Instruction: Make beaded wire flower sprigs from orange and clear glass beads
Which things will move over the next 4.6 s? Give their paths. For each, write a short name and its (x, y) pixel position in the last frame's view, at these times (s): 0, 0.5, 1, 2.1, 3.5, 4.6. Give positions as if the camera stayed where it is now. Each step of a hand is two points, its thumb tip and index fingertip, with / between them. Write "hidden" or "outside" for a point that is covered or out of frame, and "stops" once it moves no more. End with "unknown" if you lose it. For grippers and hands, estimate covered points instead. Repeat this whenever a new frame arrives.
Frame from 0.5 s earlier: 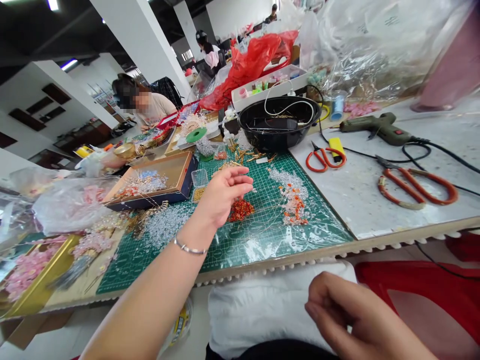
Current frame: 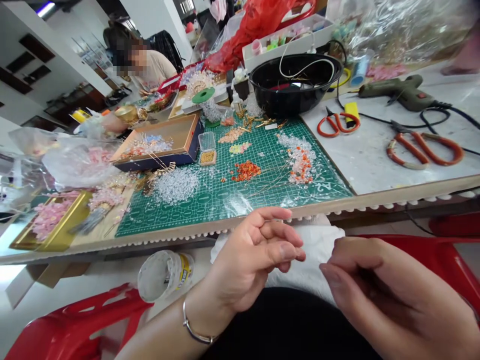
thin wire strung with orange and clear beads: hidden (320, 274) (336, 296) (317, 296) (306, 289) hidden
left hand: (304, 249)/(289, 217) (330, 296)/(312, 273) (306, 269)/(302, 275) (310, 298)/(294, 278) (312, 298)/(299, 282) (258, 146)/(261, 147)
right hand: (325, 267)/(336, 285) (320, 282)/(321, 297) (334, 296)/(349, 331) (328, 298)/(346, 341) (311, 293)/(319, 324) (322, 230)/(327, 248)

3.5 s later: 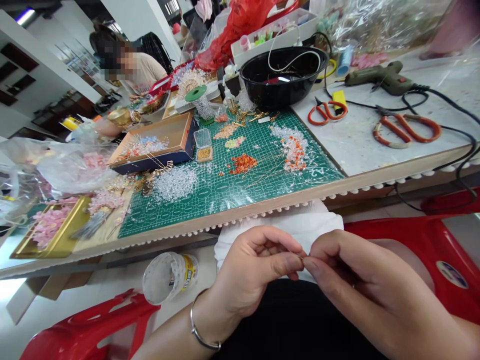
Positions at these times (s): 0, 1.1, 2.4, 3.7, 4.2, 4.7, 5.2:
thin wire strung with orange and clear beads: (304, 257) hidden (324, 285) hidden hidden (306, 260) (302, 295)
left hand: (309, 261)/(297, 252) (253, 137)/(256, 139) (324, 302)/(302, 274) (254, 144)/(257, 148) (246, 123)/(248, 122) (289, 246)/(282, 245) (293, 291)/(284, 281)
right hand: (308, 260)/(317, 286) (316, 207)/(322, 222) (332, 284)/(349, 319) (306, 238)/(306, 246) (302, 230)/(318, 242) (312, 267)/(320, 289) (304, 298)/(321, 334)

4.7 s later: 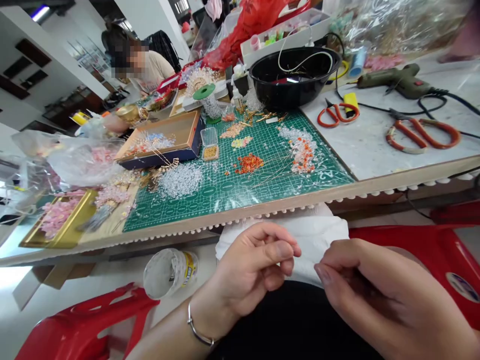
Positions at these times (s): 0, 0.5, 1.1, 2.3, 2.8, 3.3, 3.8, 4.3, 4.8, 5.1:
thin wire strung with orange and clear beads: (316, 263) (312, 299) (314, 305) hidden (326, 302) (270, 204) (251, 197) (271, 242) (290, 265) (295, 256)
small amber bead: hidden (298, 299) (304, 308) hidden hidden hidden hidden hidden hidden hidden
left hand: (300, 248)/(292, 246) (304, 294)/(293, 283) (311, 307)/(297, 290) (237, 247)/(235, 243) (338, 310)/(318, 310) (275, 221)/(276, 228) (256, 211)/(256, 217) (272, 252)/(267, 259) (292, 274)/(294, 276) (300, 267)/(319, 255)
right hand: (322, 271)/(331, 294) (315, 302)/(332, 340) (315, 307)/(328, 343) unknown

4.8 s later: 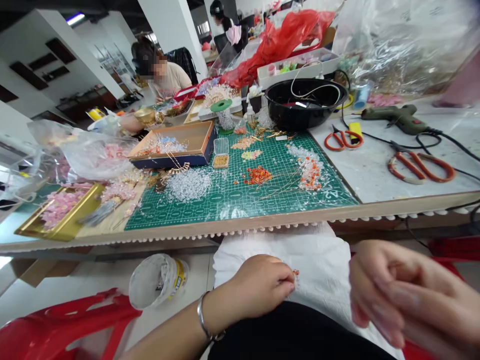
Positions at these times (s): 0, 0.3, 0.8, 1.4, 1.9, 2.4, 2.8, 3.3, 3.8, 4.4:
thin wire strung with orange and clear beads: (296, 278) (302, 270) (311, 256) (323, 240) (310, 262) (309, 279) (320, 274) (319, 244) (316, 242) (311, 283)
left hand: (296, 289)/(298, 291) (311, 278)/(329, 268) (276, 159)/(278, 164) (293, 171)/(292, 170) (313, 235)/(306, 233) (317, 253)/(313, 247) (315, 245)/(323, 251) (275, 158)/(278, 162) (302, 183)/(300, 187) (315, 239)/(311, 248)
right hand: (363, 285)/(376, 305) (305, 270)/(310, 282) (317, 230)/(329, 255) (330, 211)/(341, 235) (317, 232)/(335, 257) (314, 239)/(332, 267) (312, 240)/(312, 256) (320, 212)/(331, 241) (324, 222)/(340, 246) (328, 255)/(344, 283)

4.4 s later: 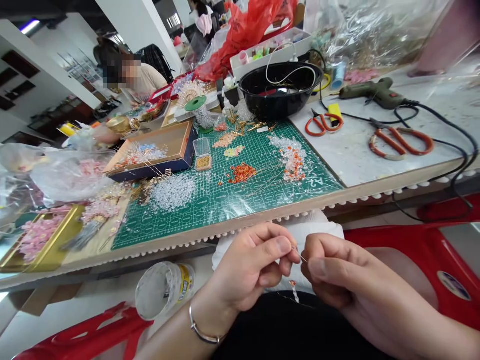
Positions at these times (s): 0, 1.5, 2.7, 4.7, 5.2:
thin wire strung with orange and clear beads: (294, 290) (287, 254) (304, 299) hidden (294, 283)
left hand: (296, 241)/(294, 250) (218, 182)/(222, 183) (307, 272)/(290, 255) (200, 156)/(201, 160) (289, 253)/(280, 253)
right hand: (308, 259)/(329, 283) (282, 233)/(302, 254) (303, 260)/(315, 298) unknown

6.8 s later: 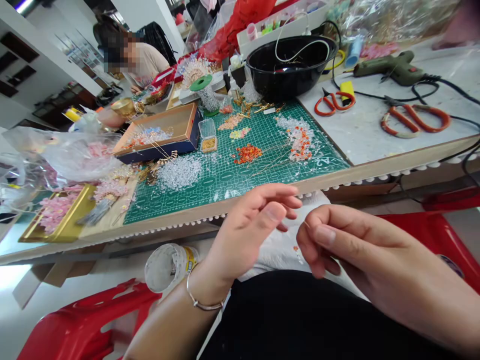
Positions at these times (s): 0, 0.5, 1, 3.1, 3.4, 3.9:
thin wire strung with orange and clear beads: (298, 254) (296, 246) (274, 248) (277, 264) (278, 260) (288, 261)
left hand: (286, 210)/(304, 201) (318, 254)/(318, 257) (297, 258)/(292, 248) (298, 287)/(292, 247) (302, 296)/(290, 237) (305, 283)/(295, 237)

